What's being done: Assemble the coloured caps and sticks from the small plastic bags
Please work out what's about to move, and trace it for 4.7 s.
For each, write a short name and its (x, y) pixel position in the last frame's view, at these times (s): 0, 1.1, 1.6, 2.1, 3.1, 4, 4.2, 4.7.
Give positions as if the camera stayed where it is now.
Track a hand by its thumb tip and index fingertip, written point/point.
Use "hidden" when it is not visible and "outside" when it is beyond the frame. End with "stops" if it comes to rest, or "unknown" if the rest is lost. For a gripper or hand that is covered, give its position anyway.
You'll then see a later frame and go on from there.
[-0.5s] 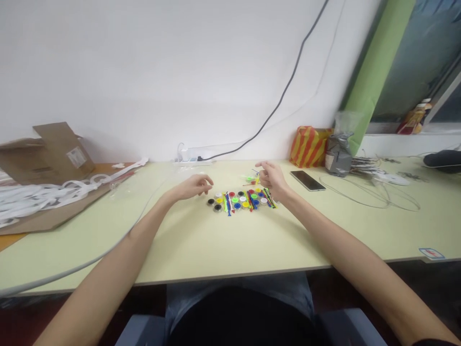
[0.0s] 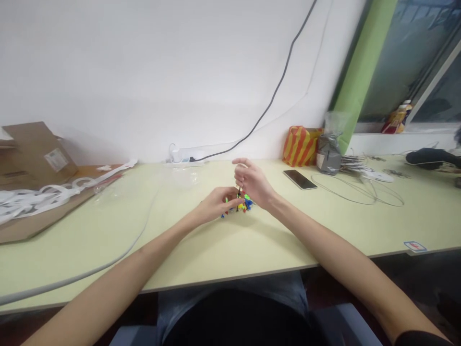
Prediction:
black plastic stick: (239, 191) (187, 213) (193, 212) stops
green round cap: (241, 180) (241, 180) (241, 180) (241, 180) (241, 180) (226, 180) (228, 180) (198, 177)
green plastic stick: (238, 179) (238, 179) (238, 179) (238, 179) (240, 179) (228, 178) (230, 177) (240, 176)
left hand: (243, 199)/(241, 203) (197, 209)/(186, 210) (197, 210)/(189, 210) unknown
right hand: (239, 171)/(236, 164) (247, 182)/(243, 173) (246, 183)/(240, 178) (251, 179)/(246, 176) (244, 177)/(242, 177) (224, 188)/(230, 187) (227, 188)/(233, 186) (235, 179)/(241, 178)

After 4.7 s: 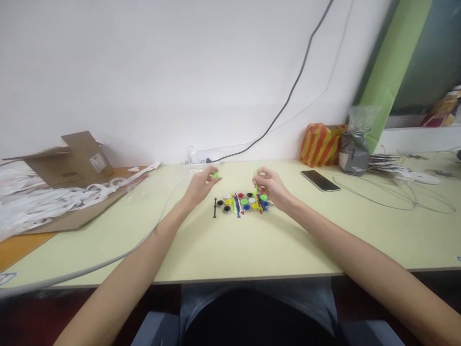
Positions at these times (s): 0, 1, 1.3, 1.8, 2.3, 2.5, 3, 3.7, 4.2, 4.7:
green round cap: (216, 176) (217, 194) (219, 195) stops
green plastic stick: (257, 175) (254, 173) (254, 172) (256, 180) (247, 182) (240, 185) (207, 207) (214, 210) (213, 209) (214, 206)
left hand: (221, 178)/(220, 176) (226, 197)/(224, 197) (226, 198)/(224, 197) (225, 185)/(224, 189) (244, 192)/(244, 196) (235, 188)/(234, 194) (200, 207)/(197, 209) (210, 210)/(210, 210) (211, 208)/(211, 208) (215, 207)/(209, 206)
right hand: (252, 178)/(258, 178) (252, 177)/(258, 178) (252, 177)/(257, 178) (251, 174)/(256, 179) (244, 184)/(247, 187) (245, 184)/(245, 181) (252, 185)/(249, 184) (250, 189)/(246, 189) (253, 187)/(247, 188) (277, 174)/(270, 176)

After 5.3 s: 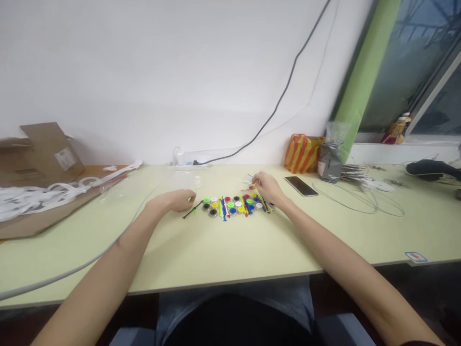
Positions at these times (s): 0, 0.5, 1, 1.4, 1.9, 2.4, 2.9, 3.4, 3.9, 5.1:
green plastic stick: (194, 209) (193, 207) (186, 193) (185, 185) (190, 197) (190, 205) (190, 212) (195, 214) (196, 213) (199, 212)
left hand: (190, 207)/(190, 207) (190, 201)/(189, 203) (182, 191)/(183, 195) (180, 186)/(181, 190) (190, 199)/(192, 202) (196, 206)/(192, 204) (195, 208)/(193, 208) (197, 206)/(190, 210) (201, 203)/(192, 210) (203, 187)/(195, 199)

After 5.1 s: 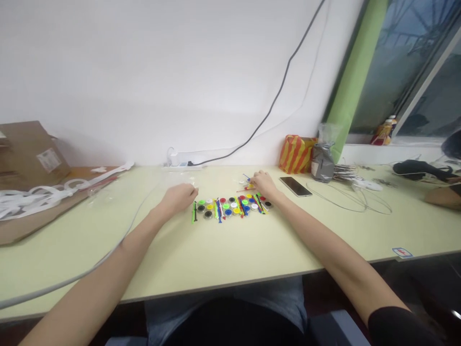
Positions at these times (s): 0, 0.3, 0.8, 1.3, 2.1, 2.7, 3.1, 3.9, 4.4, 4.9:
yellow round cap: (249, 186) (249, 186) (253, 178) (224, 185) (210, 177) (202, 201) (201, 211) (200, 213) stops
yellow plastic stick: hidden hidden (251, 177) (225, 183) (234, 179) (226, 185) stops
left hand: (197, 189)/(189, 200) (199, 186)/(194, 198) (205, 184)/(203, 192) (224, 193)/(221, 194) (211, 181)/(215, 177) (206, 204)/(204, 202) (203, 215)/(205, 212) (205, 216)/(206, 215) (204, 216)/(201, 215) (203, 209)/(201, 210)
right hand: (254, 183)/(250, 185) (252, 185)/(250, 187) (253, 179)/(251, 182) (226, 191)/(228, 192) (232, 187)/(237, 187) (234, 190)/(230, 192) stops

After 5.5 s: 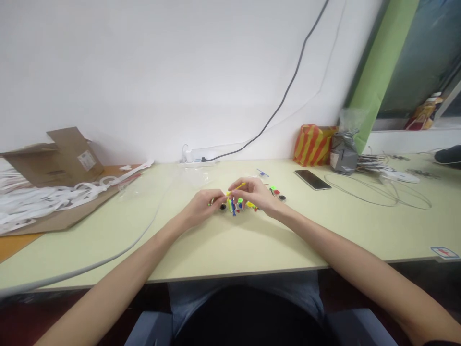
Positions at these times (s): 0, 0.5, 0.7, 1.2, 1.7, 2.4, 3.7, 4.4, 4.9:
yellow plastic stick: (236, 189) (199, 200) (203, 203) (204, 205) (205, 207) stops
blue round cap: (262, 174) (262, 174) (262, 174) (262, 174) (261, 172) (260, 170) (207, 171) (201, 196) (201, 197)
blue plastic stick: (263, 173) (263, 173) (263, 173) (263, 173) (260, 171) (257, 170) (241, 179) (244, 177) (246, 186)
left hand: (227, 197)/(224, 206) (195, 203)/(190, 209) (204, 203)/(193, 210) (208, 200)/(200, 207) (209, 201)/(199, 208) (206, 191)/(202, 199) (210, 176)/(210, 176) (203, 200)/(204, 198) (211, 184)/(212, 187)
right hand: (231, 192)/(230, 192) (246, 187)/(239, 187) (246, 188)/(239, 189) (245, 188)/(238, 192) (251, 182)/(244, 183) (261, 171)/(260, 171) (240, 186)/(244, 190) (242, 181)/(247, 187) (242, 181)/(244, 192)

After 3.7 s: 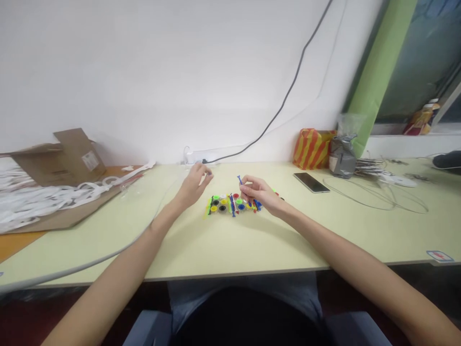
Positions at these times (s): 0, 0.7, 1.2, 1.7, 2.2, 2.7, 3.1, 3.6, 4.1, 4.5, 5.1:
blue round cap: (208, 173) (202, 197) (202, 198) hidden hidden hidden hidden hidden hidden hidden hidden
blue plastic stick: (241, 182) (244, 179) (246, 188) (239, 192) (212, 193) (207, 204) (207, 206) (208, 207) hidden hidden hidden
red round cap: (257, 185) (257, 185) (257, 185) (257, 185) (257, 185) (257, 185) (257, 185) (257, 185) (244, 172) (233, 187) (234, 190)
red plastic stick: (251, 186) (251, 186) (251, 186) (251, 186) (251, 186) (251, 186) (251, 186) (251, 186) (246, 166) (231, 180) (234, 187)
left hand: (211, 178)/(211, 178) (203, 201)/(205, 200) (212, 186)/(212, 189) (235, 198)/(231, 205) (206, 201)/(198, 202) (203, 209)/(197, 207) (205, 207)/(199, 208) (208, 201)/(202, 203) (226, 189)/(228, 180) (234, 190)/(234, 191) (235, 198)/(231, 201)
right hand: (240, 188)/(244, 192) (242, 184)/(247, 189) (242, 183)/(243, 195) (238, 187)/(239, 193) (245, 188)/(244, 185) (246, 192)/(241, 191) (245, 192)/(241, 191) (262, 179)/(259, 175) (243, 170)/(243, 175) (235, 183)/(234, 183) (234, 194)/(236, 196)

